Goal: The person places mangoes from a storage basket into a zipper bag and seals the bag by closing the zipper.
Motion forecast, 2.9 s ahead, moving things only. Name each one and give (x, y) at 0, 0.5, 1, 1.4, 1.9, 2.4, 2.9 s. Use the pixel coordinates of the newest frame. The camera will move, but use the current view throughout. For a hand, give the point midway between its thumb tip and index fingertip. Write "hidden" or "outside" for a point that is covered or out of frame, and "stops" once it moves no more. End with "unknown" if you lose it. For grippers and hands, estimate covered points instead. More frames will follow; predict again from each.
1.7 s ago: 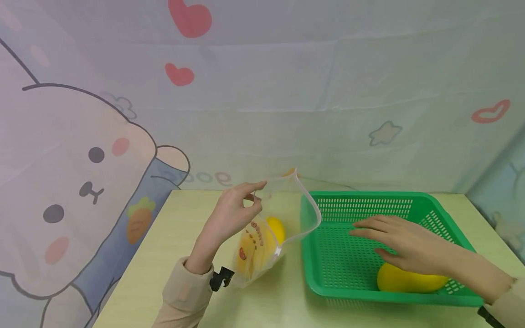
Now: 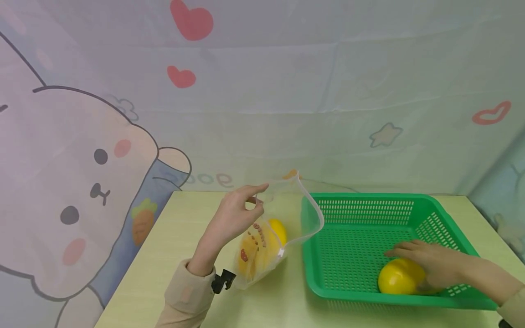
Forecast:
yellow mango: (409, 277) (406, 278) (404, 279) (403, 276) (402, 275) (398, 271) (395, 267)
right hand: (388, 267) (389, 270) (385, 270) (386, 268) (385, 268) (383, 264) (382, 258)

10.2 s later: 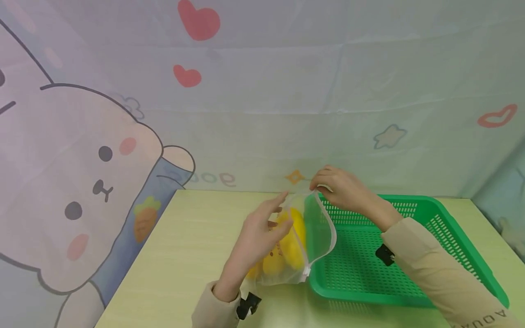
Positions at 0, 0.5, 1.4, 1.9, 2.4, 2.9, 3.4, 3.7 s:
clear zipper bag: (290, 242) (290, 242) (284, 239) (285, 239) (284, 240) (281, 236) (282, 232) (276, 233)
yellow mango: (293, 238) (293, 238) (291, 233) (291, 235) (291, 235) (286, 230) (283, 227) (280, 226)
left hand: (287, 204) (285, 219) (293, 257) (300, 265) (302, 269) (285, 257) (269, 249) (255, 243)

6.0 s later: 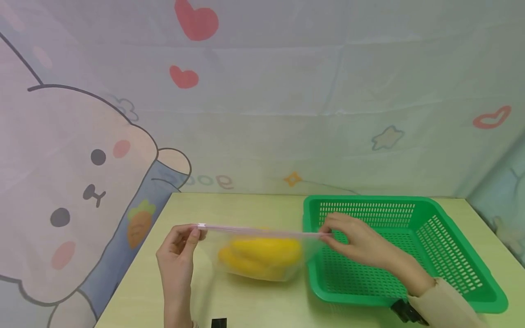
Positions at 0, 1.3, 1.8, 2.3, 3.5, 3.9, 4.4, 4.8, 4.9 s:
yellow mango: (266, 250) (265, 255) (265, 258) (262, 262) (254, 266) stops
left hand: (202, 224) (208, 224) (211, 225) stops
right hand: (314, 236) (276, 228) (249, 226) (223, 225) (214, 226) (218, 225) (222, 226) stops

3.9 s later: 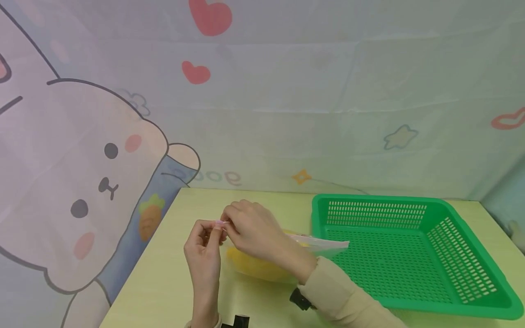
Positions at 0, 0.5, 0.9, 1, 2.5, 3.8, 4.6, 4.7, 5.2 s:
right hand: (226, 220) (231, 222) (234, 222) (234, 222) (241, 224) (248, 225) (254, 226) (255, 226) (259, 227)

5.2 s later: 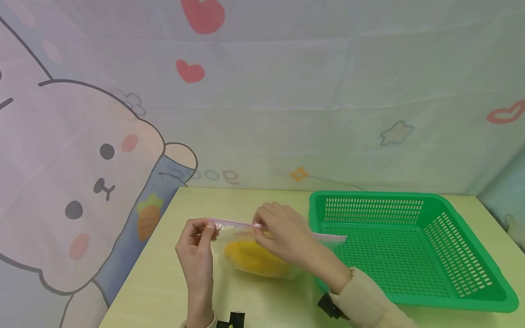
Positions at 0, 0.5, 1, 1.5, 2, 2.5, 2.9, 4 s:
right hand: (256, 225) (260, 226) (263, 226) (267, 226) (269, 227) (272, 227) (274, 227) (280, 228)

